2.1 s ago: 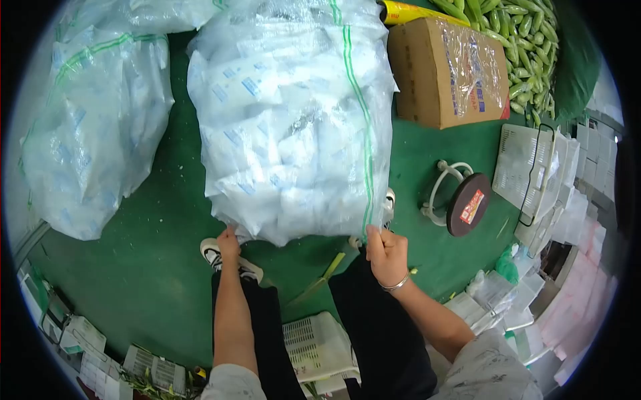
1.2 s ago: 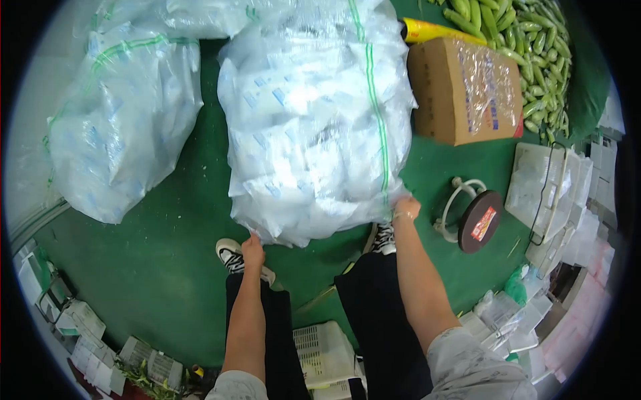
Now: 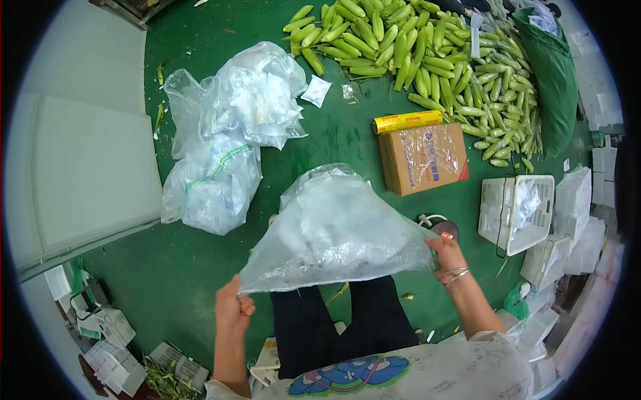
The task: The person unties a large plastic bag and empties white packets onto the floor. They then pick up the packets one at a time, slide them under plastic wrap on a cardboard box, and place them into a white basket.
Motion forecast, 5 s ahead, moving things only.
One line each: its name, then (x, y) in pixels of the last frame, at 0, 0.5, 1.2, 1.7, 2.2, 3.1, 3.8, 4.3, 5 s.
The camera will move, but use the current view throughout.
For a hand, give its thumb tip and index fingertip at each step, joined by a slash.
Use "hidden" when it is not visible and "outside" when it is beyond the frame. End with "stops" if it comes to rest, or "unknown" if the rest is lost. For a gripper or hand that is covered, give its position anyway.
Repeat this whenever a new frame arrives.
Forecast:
large clear plastic bag with green stripe: (335, 232) (322, 228) (334, 229) (333, 225) (340, 242) (328, 212) (315, 236) (331, 221) (142, 93)
left hand: (234, 274)/(238, 287) (279, 283)/(277, 295) (303, 237)/(272, 226) (289, 260)/(292, 262) (265, 276)/(276, 278) (212, 217)/(219, 223) (226, 262)/(232, 266) (372, 337)/(372, 328) (192, 292)/(185, 281)
right hand: (428, 242)/(426, 241) (383, 242)/(390, 242) (374, 233)/(397, 218) (380, 250)/(379, 254) (439, 267)/(435, 280) (442, 174)/(431, 191) (405, 258)/(401, 254) (371, 325)/(375, 291) (118, 238)/(118, 211)

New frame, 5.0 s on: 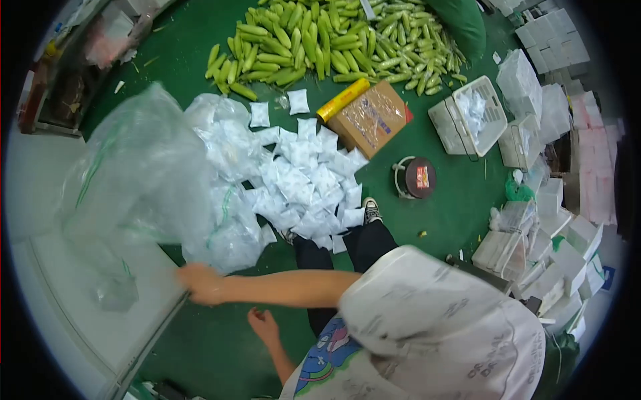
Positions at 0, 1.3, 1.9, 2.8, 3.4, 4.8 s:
large clear plastic bag with green stripe: (135, 185) (243, 150) hidden hidden hidden hidden
white packet: hidden (379, 200) (358, 219) (379, 96) (370, 115) (383, 130)
left hand: (267, 312)/(256, 308) (402, 228)/(403, 232) (371, 212)/(365, 227) (405, 116)/(405, 98) (390, 119)/(384, 103) (403, 132)/(399, 123)
right hand: (195, 299)/(181, 280) (485, 171)/(483, 172) (413, 128)/(412, 129) (405, 118)/(403, 116) (384, 107)/(382, 102) (406, 127)/(400, 121)

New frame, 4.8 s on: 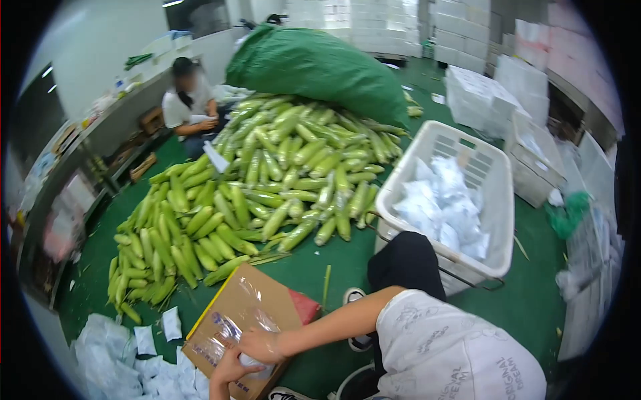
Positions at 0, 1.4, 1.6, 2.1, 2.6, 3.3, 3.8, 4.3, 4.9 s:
white packet: (252, 360) (310, 374) (300, 351) (332, 364) (417, 153) hidden hidden hidden hidden
white packet: hidden hidden hidden hidden hidden outside (229, 316) (226, 329) (238, 335)
clear plastic wrap sheet: (245, 320) (237, 321) (237, 321) (237, 321) (237, 321) (238, 321) (223, 321) (232, 324) (223, 319)
left hand: (262, 367)/(254, 349) (305, 357)/(327, 353) (279, 379)/(282, 368) (328, 345)/(341, 347) outside outside (240, 328)/(221, 304) (240, 369)/(225, 370) (245, 344)/(229, 330)
right hand: (257, 359)/(246, 350) (285, 362)/(284, 350) (293, 319)/(297, 319) (329, 391)/(323, 382) (422, 136)/(423, 133) (267, 321)/(258, 313) (250, 310)/(246, 308) (248, 321)/(215, 318) (258, 337)/(230, 329)

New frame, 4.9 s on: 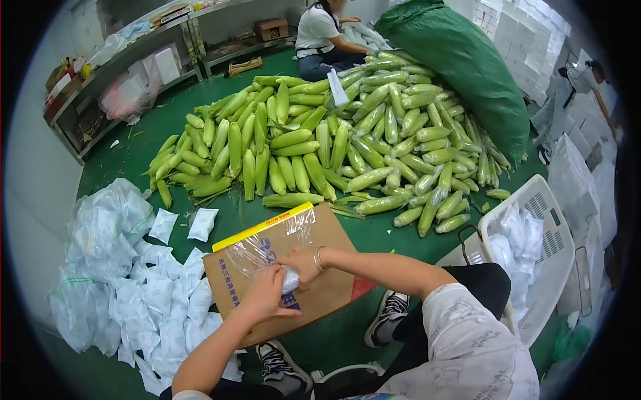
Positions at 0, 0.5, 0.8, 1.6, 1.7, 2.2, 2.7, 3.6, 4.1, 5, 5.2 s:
white packet: (287, 279) (299, 299) (301, 337) (341, 365) (366, 390) (334, 343) (441, 318) hidden hidden hidden hidden
white packet: hidden hidden hidden hidden hidden hidden hidden (165, 305) (305, 268) (291, 284) (293, 275)
clear plastic wrap sheet: (270, 250) (274, 255) (283, 268) (284, 263) (285, 266) (300, 289) (300, 289) (269, 271) (266, 263) (285, 247) (283, 239)
left hand: (291, 293)/(284, 272) (294, 316)/(295, 289) (303, 332)/(304, 320) (348, 351)/(358, 353) (368, 369)/(382, 372) (320, 343)/(294, 336) (459, 317)/(450, 326) (170, 322)/(150, 308) (302, 296)/(288, 258) (279, 268)/(275, 270) (293, 291)/(295, 265)
right hand: (305, 291)/(277, 267) (298, 276)/(294, 274) (327, 328)/(304, 308) (290, 306)/(277, 298) (296, 313)/(286, 299) (339, 321)/(343, 308) (471, 288)/(464, 289) (330, 289)/(325, 274) (335, 259)/(334, 253) (312, 290)/(287, 263) (315, 290)/(292, 264)

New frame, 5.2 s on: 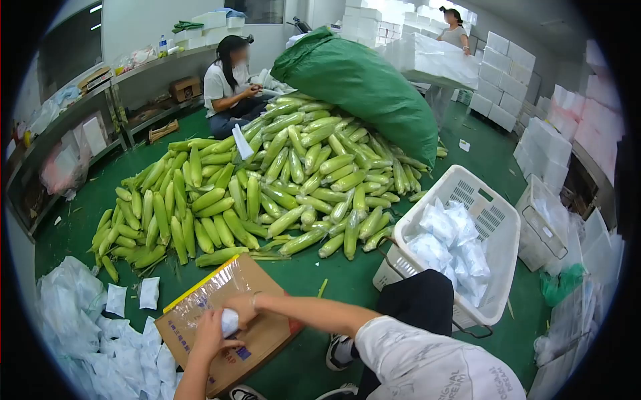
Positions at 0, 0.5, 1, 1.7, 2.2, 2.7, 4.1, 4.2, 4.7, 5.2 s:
white packet: (228, 321) (240, 358) (245, 338) outside (287, 362) (337, 382) hidden hidden hidden hidden
white packet: hidden hidden hidden hidden hidden hidden (191, 387) (180, 396) (229, 312) (227, 321)
clear plastic wrap sheet: (215, 292) (220, 316) (222, 312) (226, 317) (226, 317) (226, 317) (223, 309) (223, 309) (207, 307) (217, 309)
left hand: (232, 334)/(225, 312) (247, 362)/(244, 339) (256, 350)/(235, 333) (334, 386)/(347, 388) (288, 365)/(257, 359) (345, 364)/(351, 369) outside/(182, 381) outside/(165, 397) (242, 325)/(229, 293) (231, 365)/(209, 360)
right hand: (252, 330)/(228, 312) (246, 356)/(226, 343) (266, 342)/(247, 335) (250, 354)/(232, 338) (280, 333)/(281, 329) (318, 348)/(331, 354) (279, 314)/(274, 309) (281, 312)/(276, 308) (276, 315)/(274, 313) (254, 325)/(218, 306)

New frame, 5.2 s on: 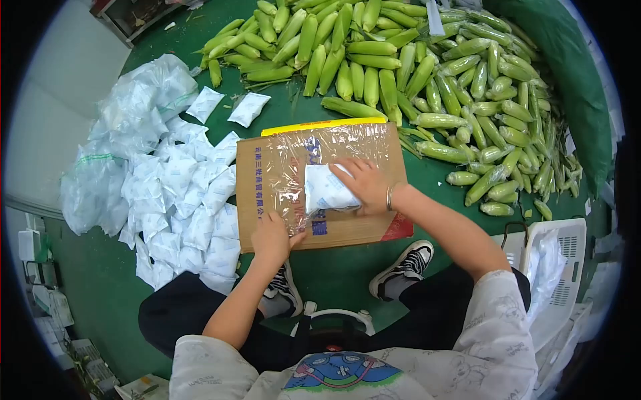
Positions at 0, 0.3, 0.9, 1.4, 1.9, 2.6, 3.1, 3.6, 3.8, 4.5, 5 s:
white packet: (332, 187) (330, 202) (354, 188) (350, 251) (339, 223) (362, 330) (354, 285) (395, 371) (401, 389) (580, 325) hidden
clear plastic wrap sheet: (325, 165) (332, 158) (350, 148) (350, 171) (339, 159) (331, 176) stops
left hand: (296, 235)/(275, 217) (310, 198)/(306, 200) (332, 201)/(350, 167) (323, 245)/(323, 235) (338, 225)/(328, 195) (374, 321)/(369, 310) (334, 266)/(336, 262) (391, 385)/(385, 376) outside/(374, 388) (360, 297)/(371, 272) (191, 246)/(169, 233)
right hand: (356, 210)/(334, 166) (352, 221)/(335, 180) (379, 182)/(378, 177) (343, 274)/(349, 257) (326, 214)/(316, 194) (352, 306)/(349, 308) (356, 332)/(373, 305) (403, 346)/(401, 353) (411, 397)/(424, 381) (570, 331)/(567, 327) (451, 303)/(455, 290)

